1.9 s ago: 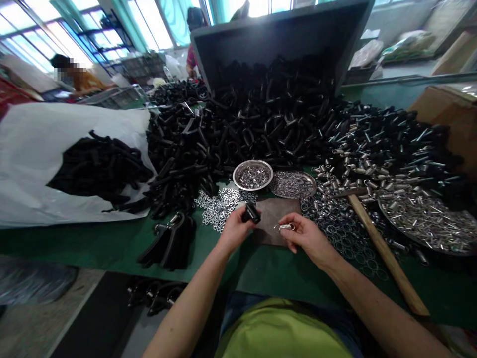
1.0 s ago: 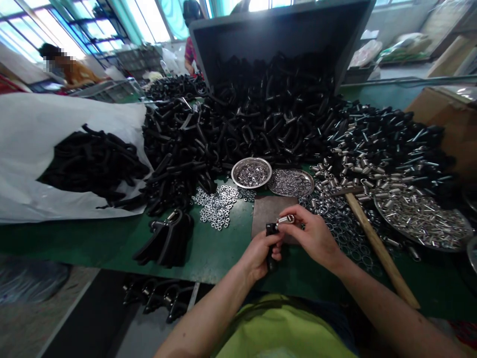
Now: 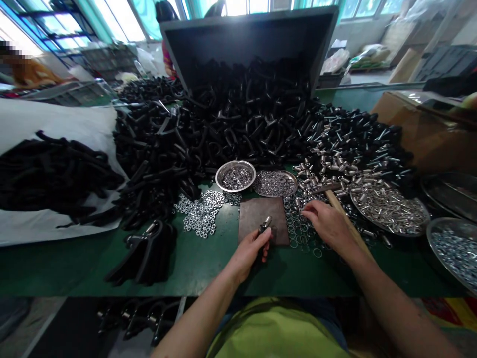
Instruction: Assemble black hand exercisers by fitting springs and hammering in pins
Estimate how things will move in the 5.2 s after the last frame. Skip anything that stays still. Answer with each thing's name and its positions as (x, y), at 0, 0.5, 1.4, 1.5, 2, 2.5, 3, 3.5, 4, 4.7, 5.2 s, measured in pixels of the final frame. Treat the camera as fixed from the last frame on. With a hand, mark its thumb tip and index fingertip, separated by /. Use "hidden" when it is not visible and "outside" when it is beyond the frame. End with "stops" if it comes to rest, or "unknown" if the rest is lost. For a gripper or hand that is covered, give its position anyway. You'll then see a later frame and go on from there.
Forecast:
black plastic exerciser handle: (262, 237) (262, 231) (246, 232) (244, 232) (249, 230) (250, 225) (251, 220) (259, 228) stops
silver coil spring: (267, 222) (267, 223) (249, 209) (242, 207) (245, 208) (249, 207) (254, 205) (266, 215) stops
black adjusting screw knob: hidden hidden hidden hidden (254, 219) (254, 222) (257, 222) (263, 234) stops
left hand: (271, 228)/(273, 238) (273, 229)/(273, 239) (239, 209)/(255, 223) (240, 210)/(248, 220) (247, 215)/(250, 219) unknown
right hand: (301, 214)/(301, 216) (272, 231)/(269, 230) (295, 157)/(294, 159) (295, 160)/(293, 159) (257, 220)/(252, 221) (255, 220)/(250, 214) (256, 212)/(256, 222) (243, 176)/(244, 178) (237, 178)/(240, 174) (260, 218)/(254, 218) (269, 187)/(269, 188)

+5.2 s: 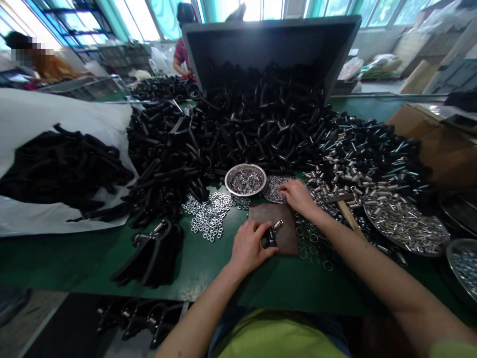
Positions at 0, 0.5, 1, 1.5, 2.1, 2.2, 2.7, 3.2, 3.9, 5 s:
black plastic exerciser handle: (269, 238) (265, 229) (256, 234) (258, 234) (262, 236) (261, 238) (267, 235) (268, 236) (268, 235) (267, 226)
silver coil spring: (277, 225) (276, 222) (258, 213) (260, 213) (264, 212) (267, 214) (273, 220) (276, 224) (275, 223) (274, 211)
black adjusting screw knob: (273, 243) (271, 235) (247, 220) (248, 221) (251, 221) (254, 224) (270, 240) (273, 243) (273, 242) (275, 233)
wooden-handled hammer: (353, 223) (353, 223) (353, 223) (353, 223) (353, 223) (353, 223) (353, 223) (352, 226) (307, 229) (359, 243)
left hand: (276, 250)/(271, 224) (275, 238)/(266, 218) (245, 216)/(256, 221) (247, 216)/(260, 221) (250, 217)/(265, 222) (252, 218)/(265, 224) (277, 247)/(271, 222) (276, 249)/(266, 229) (276, 249)/(266, 230) (281, 240)/(263, 221)
right hand: (280, 194)/(279, 195) (285, 185)/(285, 185) (284, 187)/(284, 188) (282, 190)/(279, 189) (267, 221)/(269, 221) (267, 224)/(266, 217) (275, 230)/(272, 231) (348, 227)/(350, 215) (310, 242)/(297, 218) (311, 223)/(310, 206)

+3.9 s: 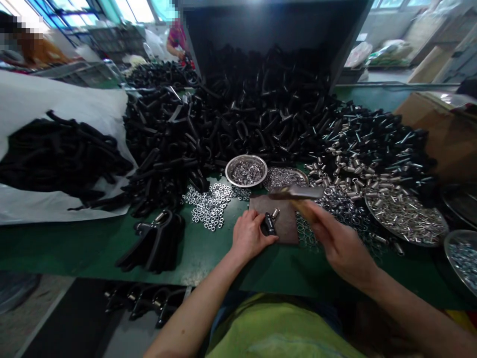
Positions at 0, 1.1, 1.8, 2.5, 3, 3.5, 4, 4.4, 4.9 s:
black plastic exerciser handle: (268, 225) (267, 216) (290, 236) (283, 242) (275, 249) (267, 247) (271, 258) (278, 261) (273, 236)
silver coil spring: (275, 213) (275, 201) (278, 203) (282, 206) (277, 215) (265, 215) (270, 221) (272, 229) (269, 212)
black adjusting screw knob: (273, 232) (276, 223) (288, 226) (302, 229) (289, 229) (281, 228) (282, 226) stops
black hooked exerciser handle: hidden hidden (177, 159) (258, 220) (257, 223) (249, 225) (254, 234) (261, 239) (255, 229)
wooden-handled hammer: (310, 216) (361, 230) stops
left hand: (276, 237)/(267, 220) (282, 229)/(264, 211) (180, 166)/(183, 157) (290, 235)/(274, 218) (281, 232)/(265, 209) (272, 234)/(251, 204) (275, 244)/(257, 210) (274, 250)/(266, 216) (241, 180)/(241, 179)
right hand: (311, 230)/(298, 207) (312, 213)/(311, 196) (289, 213)/(287, 216) (282, 219)/(277, 221) (284, 224)/(280, 224) (279, 224)/(273, 222) (264, 224)/(268, 230) (267, 228)/(268, 230) (260, 176)/(259, 177)

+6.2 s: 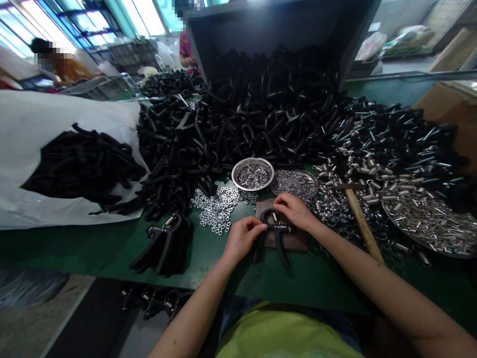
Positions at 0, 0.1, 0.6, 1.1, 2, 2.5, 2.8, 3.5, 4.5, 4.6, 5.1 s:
black plastic exerciser handle: (280, 242) (281, 241) (280, 240) (281, 242) (279, 239) (269, 230) (270, 232) (272, 230) (270, 239) (269, 241) (267, 242)
black adjusting screw knob: (289, 230) (289, 229) (290, 229) (292, 231) (293, 228) (263, 218) hidden hidden hidden hidden hidden
black hooked exerciser handle: (262, 237) (263, 236) (266, 228) (267, 217) (265, 217) (288, 236) stops
wooden-handled hammer: (365, 228) (365, 228) (365, 228) (364, 206) (330, 220) (374, 213) (374, 213) (374, 213) (374, 213) (374, 213) (369, 209)
left hand: (266, 225)/(263, 229) (267, 224)/(265, 228) (270, 222)/(268, 224) (272, 233)/(274, 228) (266, 237)/(270, 221) (290, 251)/(287, 235) (278, 215)/(281, 206) (285, 183)/(285, 183) (284, 228)/(281, 227) stops
right hand: (275, 204)/(275, 207) (274, 205)/(274, 207) (284, 209)/(280, 207) (361, 210)/(362, 198) (331, 229)/(321, 210) (326, 196)/(321, 190) (284, 186)/(284, 184) (301, 186)/(298, 184) (288, 212)/(284, 207) (311, 207)/(308, 202) (369, 216)/(369, 202)

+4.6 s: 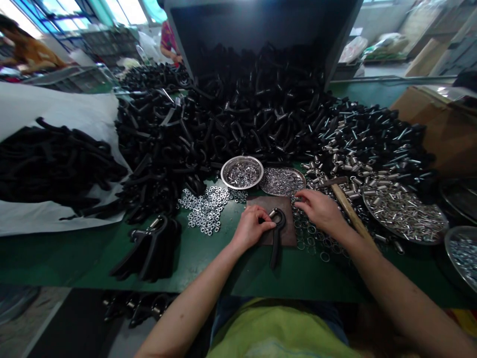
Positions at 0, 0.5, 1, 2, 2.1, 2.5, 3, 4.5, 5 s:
wooden-handled hammer: (353, 216) (350, 204) (326, 210) (303, 228) (303, 230) (317, 241) (313, 237) (302, 235) (292, 223)
right hand: (299, 204)/(296, 199) (352, 211)/(352, 198) (329, 230)/(323, 201) (314, 237)/(302, 220) (315, 238)/(303, 221) (328, 246)/(315, 222) (326, 248)/(314, 226) (322, 256)/(304, 231) (311, 230)/(298, 211)

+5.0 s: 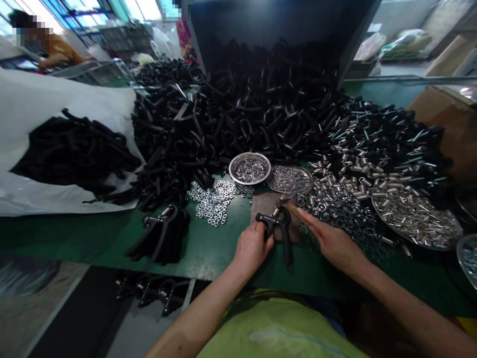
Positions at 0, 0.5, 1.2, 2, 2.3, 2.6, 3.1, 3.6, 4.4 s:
black plastic exerciser handle: (267, 225) (152, 216) (147, 222) stops
silver coil spring: (276, 212) (167, 198) (161, 206) stops
black adjusting screw knob: (259, 217) (145, 208) hidden hidden hidden hidden hidden hidden hidden
black hooked exerciser handle: (285, 232) (170, 221) (163, 227) stops
wooden-handled hammer: (300, 215) (355, 199) (376, 236) stops
black plastic exerciser handle: hidden hidden hidden (218, 190) (242, 196) (244, 194) (266, 221) (271, 234) (274, 243)
silver coil spring: hidden hidden hidden hidden (323, 199) (321, 215) (300, 232) (293, 222) (289, 228)
left hand: (271, 236)/(267, 235) (159, 221)/(156, 221) (271, 142)/(274, 143) (222, 177)/(222, 178) (239, 201)/(242, 195) (241, 199)/(245, 191) (284, 229)/(280, 220) (281, 236)/(282, 230) (296, 245)/(287, 244)
right hand: (317, 226)/(305, 207) (357, 218)/(360, 199) (339, 204)/(331, 194) (310, 199)/(314, 202) (321, 201)/(321, 198) (316, 217)/(314, 211) (293, 237)/(293, 230) (289, 225)/(287, 221) (302, 229)/(299, 227)

